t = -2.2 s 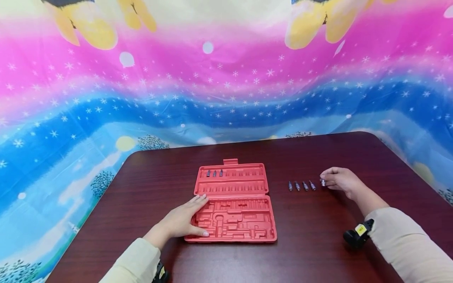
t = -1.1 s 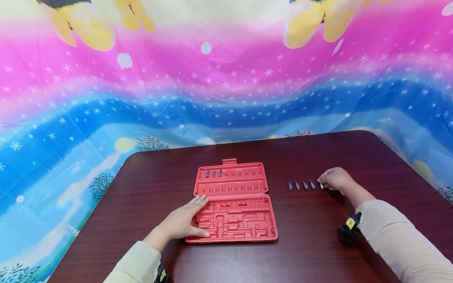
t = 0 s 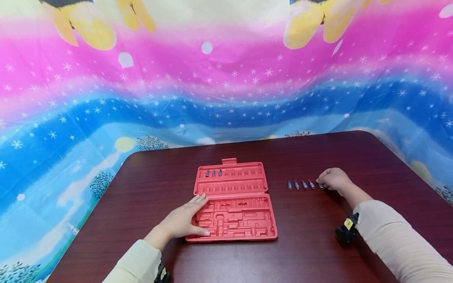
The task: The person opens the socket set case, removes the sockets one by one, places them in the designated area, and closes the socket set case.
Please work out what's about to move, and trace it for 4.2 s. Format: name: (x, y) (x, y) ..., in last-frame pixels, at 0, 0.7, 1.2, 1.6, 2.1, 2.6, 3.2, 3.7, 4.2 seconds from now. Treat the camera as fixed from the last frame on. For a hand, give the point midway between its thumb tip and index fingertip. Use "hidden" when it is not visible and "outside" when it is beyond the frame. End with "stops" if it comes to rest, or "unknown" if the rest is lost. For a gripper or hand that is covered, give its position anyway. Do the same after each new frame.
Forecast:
right hand: (321, 181) (323, 177) (305, 172) (282, 176) (255, 174) (236, 167) (223, 165) stops

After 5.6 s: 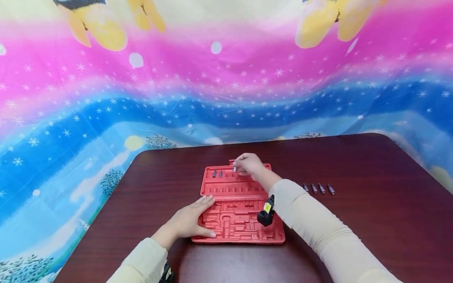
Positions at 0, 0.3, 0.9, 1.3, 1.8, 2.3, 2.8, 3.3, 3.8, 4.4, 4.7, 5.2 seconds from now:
small metal bit socket: (235, 168) (242, 168) (267, 172) (291, 177) (317, 180) (335, 183) (340, 190) (341, 191) (341, 191) (336, 190) stops
right hand: (236, 163) (244, 162) (269, 166) (292, 170) (318, 174) (336, 177) (340, 184) (340, 186) (341, 185) (341, 186) (337, 186) (333, 187)

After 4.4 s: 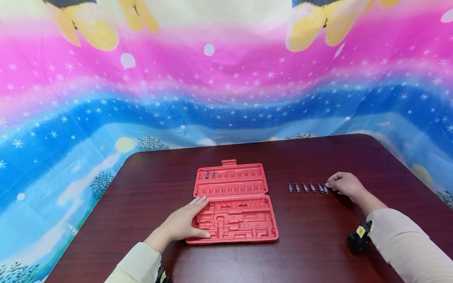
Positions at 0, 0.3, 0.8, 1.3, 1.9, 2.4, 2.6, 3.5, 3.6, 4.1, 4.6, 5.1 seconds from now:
right hand: (330, 184) (327, 184) (323, 185) (318, 178) (301, 172) (261, 173) (250, 173) (218, 168) (216, 168) (212, 170) (213, 168) (212, 173)

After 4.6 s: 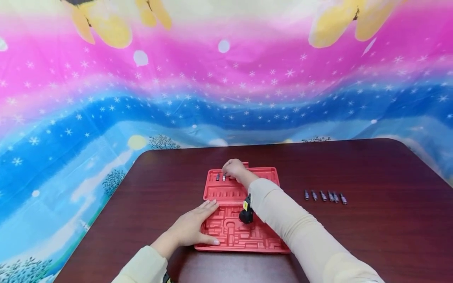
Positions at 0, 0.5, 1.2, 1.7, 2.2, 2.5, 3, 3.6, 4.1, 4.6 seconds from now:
small metal bit socket: (224, 178) (224, 178) (228, 173) (236, 172) (249, 175) (262, 175) (283, 177) (318, 181) (339, 187) (355, 195)
right hand: (224, 171) (223, 176) (229, 168) (237, 167) (250, 168) (263, 169) (284, 171) (317, 174) (340, 180) (356, 187)

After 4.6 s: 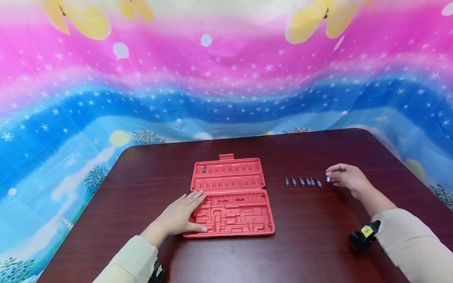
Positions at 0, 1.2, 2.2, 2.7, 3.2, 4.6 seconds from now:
right hand: (329, 172) (326, 179) (329, 173) (311, 170) (280, 173) (215, 166)

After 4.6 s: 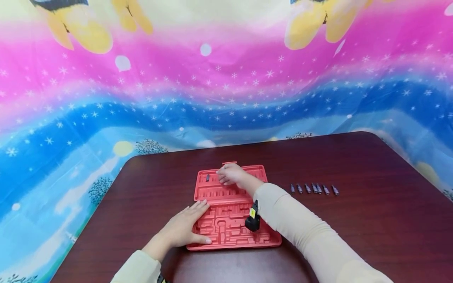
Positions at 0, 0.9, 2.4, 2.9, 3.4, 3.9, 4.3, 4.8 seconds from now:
small metal bit socket: (207, 178) (207, 178) (209, 174) (217, 174) (236, 175) (256, 174) (273, 173) (308, 173)
right hand: (218, 173) (206, 176) (210, 170) (218, 170) (237, 170) (257, 169) (275, 168) (309, 167)

